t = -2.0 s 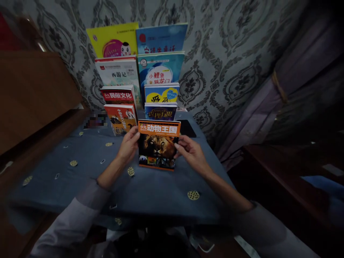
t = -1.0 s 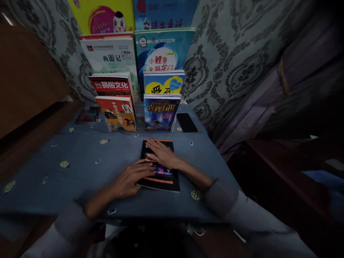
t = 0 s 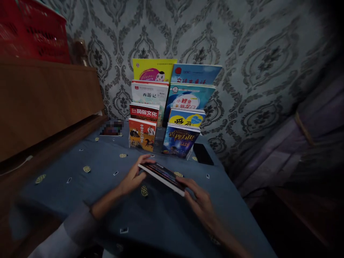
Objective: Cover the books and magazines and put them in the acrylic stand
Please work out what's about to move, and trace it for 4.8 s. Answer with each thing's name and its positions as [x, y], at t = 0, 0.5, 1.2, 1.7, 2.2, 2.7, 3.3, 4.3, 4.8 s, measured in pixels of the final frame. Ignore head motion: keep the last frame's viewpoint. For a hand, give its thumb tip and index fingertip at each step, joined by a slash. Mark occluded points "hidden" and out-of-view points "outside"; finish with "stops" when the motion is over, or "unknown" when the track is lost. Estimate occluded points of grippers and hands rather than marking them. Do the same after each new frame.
orange lion-cover book (动物王国): [162, 178] [145, 159] [143, 129] [143, 133] stops
red Great Wall-cover book (名胜典故): [112, 128] [112, 128] [112, 128] [112, 128] [112, 128] [112, 128] [112, 128] [113, 129] [108, 154]
left hand: [151, 169]/[152, 157] [130, 152]/[134, 143] [131, 124]/[134, 121] [134, 127]/[132, 121] [132, 130]/[133, 128] [131, 130]/[133, 128] [122, 131]/[124, 126] [121, 136]/[120, 133] [115, 158]/[117, 155]
right hand: [183, 189]/[176, 179] [158, 167]/[156, 169] [156, 133]/[154, 134] [153, 141]/[153, 136] [153, 142]/[153, 133] [153, 143]/[153, 133] [155, 143]/[155, 134] [148, 171]/[141, 166] [148, 171]/[141, 168]

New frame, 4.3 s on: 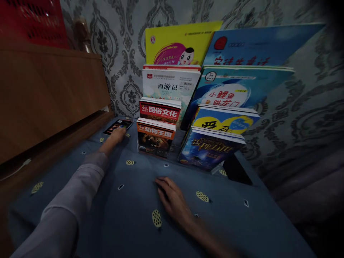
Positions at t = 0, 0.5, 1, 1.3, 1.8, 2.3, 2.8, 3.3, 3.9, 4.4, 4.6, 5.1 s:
red Great Wall-cover book (名胜典故): [118, 128] [111, 160] [111, 164] [115, 177] [157, 212] [197, 231] [199, 230] [200, 232] [200, 235] [202, 234] stops
left hand: [127, 136]/[127, 132] [119, 165]/[122, 161] [115, 149]/[116, 143] [119, 159]/[121, 151] [152, 177]/[153, 166] [174, 197]/[176, 182] [184, 199]/[187, 186] [202, 202]/[214, 197] [203, 202]/[215, 198] [205, 206]/[215, 204] [206, 214]/[218, 213] outside
right hand: [160, 188]/[151, 181] [159, 189]/[151, 183] [159, 189]/[149, 183] [159, 189]/[151, 183] [177, 204]/[171, 190] [210, 217]/[202, 200] [211, 217]/[202, 199] [213, 217]/[203, 199] [222, 211]/[213, 202] [225, 210]/[214, 194] [222, 210]/[211, 197] [217, 215]/[205, 198]

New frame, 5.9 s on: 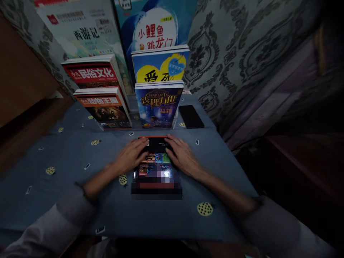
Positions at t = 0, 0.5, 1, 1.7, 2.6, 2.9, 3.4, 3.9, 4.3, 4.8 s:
left hand: [149, 154]/[152, 144] [144, 149]/[147, 140] [144, 149]/[148, 140] [143, 162]/[148, 145] [120, 205]/[136, 194] [134, 213]/[152, 198] [165, 218]/[180, 199] [170, 206]/[180, 193] [143, 150]/[145, 143] [144, 148]/[145, 142]
right hand: [167, 148]/[163, 140] [155, 153]/[151, 141] [160, 159]/[159, 143] [163, 187]/[159, 162] [176, 196]/[171, 168] [176, 196]/[171, 168] [176, 195]/[172, 168] [177, 196]/[173, 167] [178, 195]/[173, 168] [169, 171]/[167, 151]

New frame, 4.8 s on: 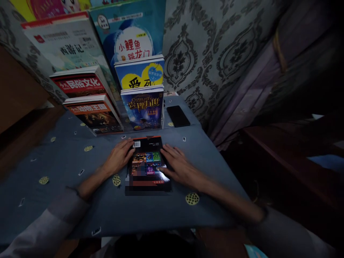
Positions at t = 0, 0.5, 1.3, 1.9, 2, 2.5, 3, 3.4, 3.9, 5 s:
red Great Wall-cover book (名胜典故): [148, 163] [148, 164] [147, 165] [147, 165] [148, 164] [145, 167] [145, 166] [144, 166] [147, 175] [151, 158]
left hand: [135, 149]/[136, 143] [149, 147]/[151, 141] [159, 146]/[163, 140] [162, 164]/[168, 155] [163, 170]/[169, 160] [166, 209]/[175, 190] [132, 160]/[136, 149] [132, 204]/[140, 179] [136, 229]/[142, 199] [136, 153]/[131, 138]
right hand: [159, 168]/[157, 150] [157, 162]/[157, 146] [158, 163]/[156, 146] [164, 180]/[159, 161] [166, 187]/[160, 167] [176, 220]/[166, 193] [164, 190]/[157, 173] [155, 175]/[152, 158] [148, 165]/[147, 149] [168, 166]/[165, 156]

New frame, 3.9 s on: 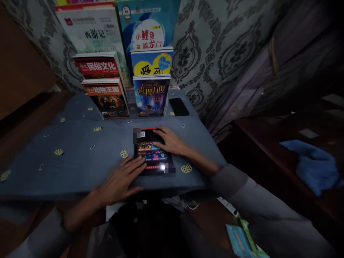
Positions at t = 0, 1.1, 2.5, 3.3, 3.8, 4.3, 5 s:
red Great Wall-cover book (名胜典故): [153, 150] [156, 137] [155, 145] [155, 145] [154, 145] [154, 144] [156, 143]
left hand: [143, 188]/[149, 164] [144, 132]/[140, 120] [142, 133]/[145, 126] [162, 129]/[167, 126] [162, 130]/[168, 127] [164, 137]/[170, 134] [167, 160]/[175, 156]
right hand: [153, 143]/[152, 132] [171, 143]/[168, 136] [163, 140]/[158, 133] [163, 140]/[159, 132] [164, 140]/[159, 132] [167, 145]/[162, 139] [175, 167]/[166, 161]

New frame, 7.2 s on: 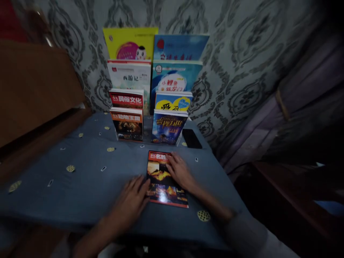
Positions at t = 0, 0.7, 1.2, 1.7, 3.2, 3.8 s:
red Great Wall-cover book (名胜典故): [165, 178] [163, 177] [147, 179] [132, 167] [130, 120] [130, 120]
left hand: [147, 195]/[152, 181] [156, 164]/[157, 155] [129, 173]/[133, 172] [119, 166]/[122, 165] unknown
right hand: [166, 164]/[164, 156] [174, 169]/[173, 158] [161, 182]/[157, 169] unknown

